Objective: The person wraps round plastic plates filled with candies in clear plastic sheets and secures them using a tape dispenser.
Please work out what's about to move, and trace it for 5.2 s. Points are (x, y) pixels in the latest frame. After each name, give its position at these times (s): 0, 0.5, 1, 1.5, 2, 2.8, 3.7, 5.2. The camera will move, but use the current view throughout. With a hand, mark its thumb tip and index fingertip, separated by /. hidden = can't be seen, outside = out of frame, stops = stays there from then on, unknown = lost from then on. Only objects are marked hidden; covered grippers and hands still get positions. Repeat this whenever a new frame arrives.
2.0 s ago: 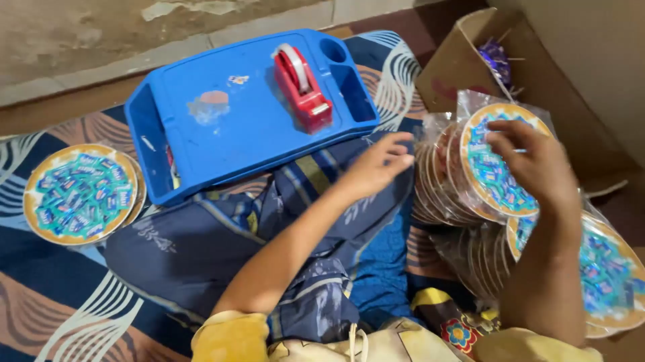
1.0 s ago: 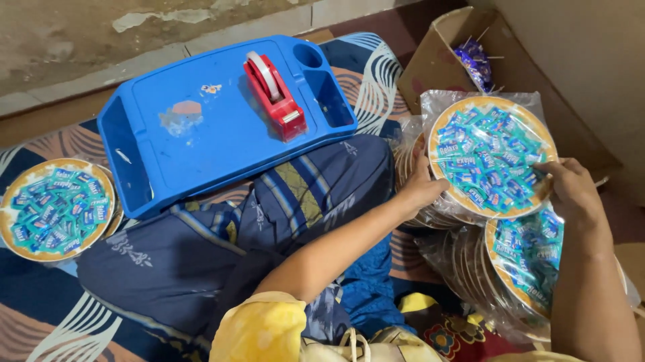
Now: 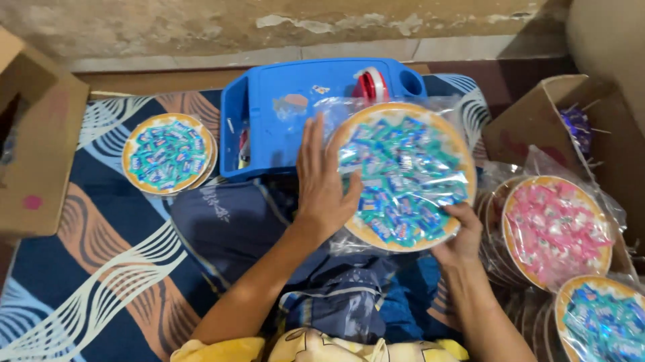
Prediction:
plastic-wrapped plate of blue candies: (401, 176) (342, 111) (272, 103) (275, 127) (280, 123) (311, 123) (304, 98) (302, 101)
red tape dispenser: (373, 90) (373, 90) (373, 90) (373, 90) (373, 90) (386, 97) (378, 89) (378, 89)
left hand: (353, 170)/(345, 124) (342, 115)/(326, 87) (262, 98)/(263, 79) (218, 150)/(233, 123) (268, 152)/(233, 136) (303, 130)/(273, 102) (259, 94)/(248, 76) (247, 182)/(258, 175)
right hand: (453, 209)/(439, 187) (364, 103)/(361, 99) (259, 129)/(276, 89) (270, 129)/(268, 115) (367, 136)/(394, 125) (370, 123)/(403, 111) (363, 72)/(357, 79) (377, 172)/(373, 152)

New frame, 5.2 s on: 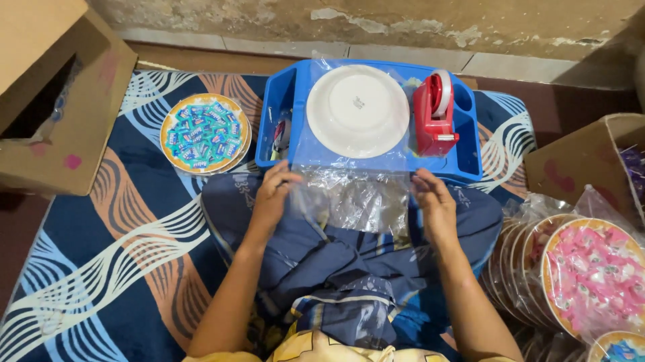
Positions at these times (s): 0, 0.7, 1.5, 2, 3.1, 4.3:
left hand: (288, 186)/(301, 180) (300, 205)/(287, 182) (304, 168)/(306, 172) (304, 168)/(306, 173) (300, 185)/(299, 179) (304, 194)/(315, 187)
right hand: (420, 193)/(419, 173) (399, 196)/(402, 192) (387, 89)/(391, 75) (388, 72)/(400, 71) (393, 179)/(385, 170) (411, 204)/(398, 192)

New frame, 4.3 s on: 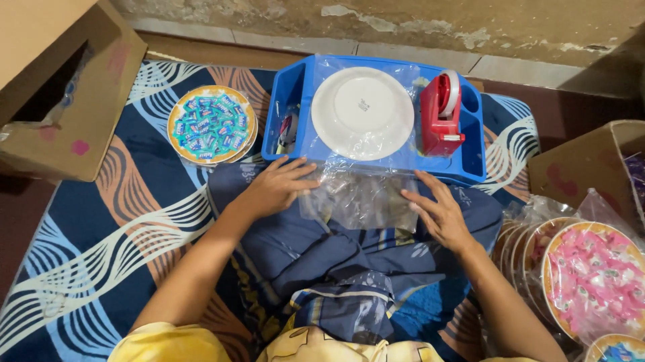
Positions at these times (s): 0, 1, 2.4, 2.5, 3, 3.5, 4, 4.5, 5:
left hand: (307, 191)/(319, 185) (371, 194)/(386, 167) (306, 201)/(306, 173) (307, 183)/(306, 154) (350, 152)/(355, 139) (380, 194)/(377, 168) (339, 182)/(339, 186) (326, 184)/(314, 176) (325, 178)/(314, 171)
right hand: (414, 205)/(402, 192) (408, 221)/(397, 213) (402, 204)/(409, 175) (404, 193)/(407, 166) (399, 174)/(388, 163) (397, 162)/(386, 159) (372, 149)/(376, 142) (387, 137)/(382, 129) (350, 166)/(340, 151)

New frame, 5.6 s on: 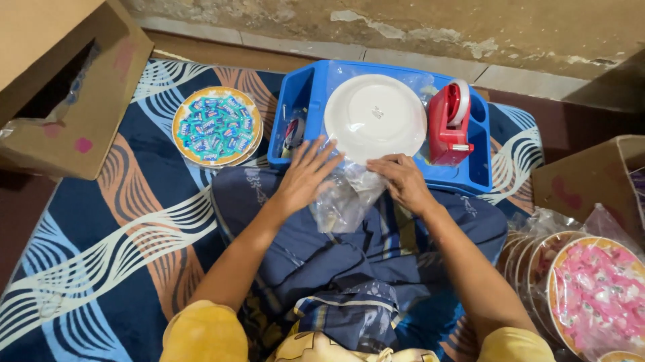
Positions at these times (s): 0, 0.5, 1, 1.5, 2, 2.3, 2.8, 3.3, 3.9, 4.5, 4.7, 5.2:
left hand: (332, 182)/(344, 154) (336, 171)/(348, 149) (358, 149)/(360, 156) (349, 139)/(354, 143) (378, 145)/(375, 129) (363, 146)/(368, 132) (357, 152)/(374, 139) (356, 159)/(374, 150) (375, 168)/(379, 156) (372, 158)/(376, 166) (374, 172)/(374, 154) (376, 164)/(372, 158)
right hand: (383, 175)/(368, 166) (368, 184)/(360, 170) (376, 177)/(367, 171) (377, 179)/(370, 176) (378, 180)/(375, 176) (375, 178)/(372, 178) (379, 180)/(393, 190) (385, 179)/(376, 178) (383, 167)/(393, 160) (384, 174)/(395, 169) stops

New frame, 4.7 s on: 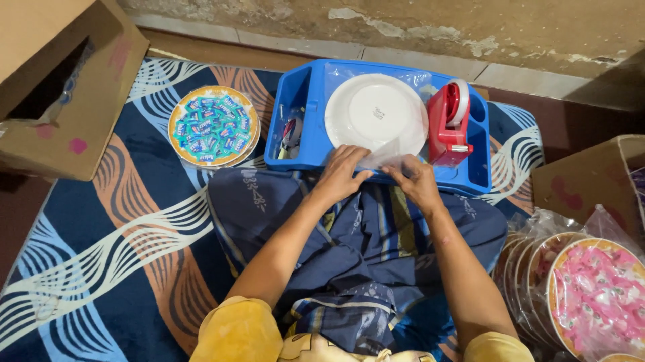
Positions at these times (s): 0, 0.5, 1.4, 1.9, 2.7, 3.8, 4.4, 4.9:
left hand: (369, 173)/(370, 154) (371, 165)/(368, 158) (386, 154)/(386, 149) (388, 151)/(387, 148) (383, 164)/(387, 154) (376, 165)/(375, 163) (365, 152)/(370, 149) (366, 160)/(368, 157)
right hand: (382, 170)/(392, 172) (383, 172)/(393, 168) (388, 169)/(405, 153) (393, 159)/(389, 159) (387, 170)/(394, 162) (388, 168)/(389, 163) (383, 168)/(382, 158) (389, 157)/(389, 160)

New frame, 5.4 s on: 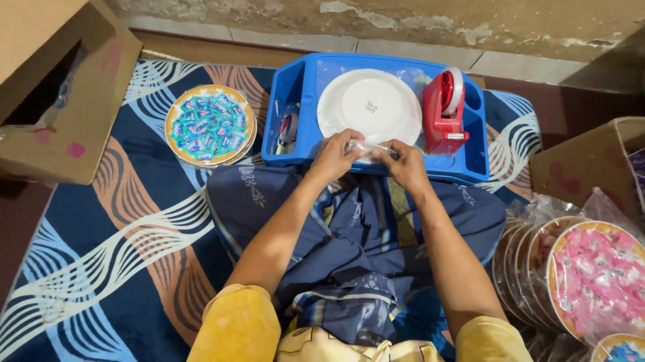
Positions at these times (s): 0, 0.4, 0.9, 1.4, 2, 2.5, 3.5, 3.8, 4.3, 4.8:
left hand: (363, 154)/(362, 141) (361, 146)/(360, 140) (361, 144)/(358, 142) (370, 140)/(361, 128) (370, 132)/(364, 128) (373, 137)/(363, 128) stops
right hand: (374, 155)/(376, 151) (377, 152)/(379, 146) (379, 145)/(384, 141) (376, 143)/(388, 141) (378, 140)/(391, 131) (385, 132)/(390, 131) (459, 128)/(462, 130) (463, 137)/(464, 137) (455, 147)/(458, 145) (451, 156)/(453, 153)

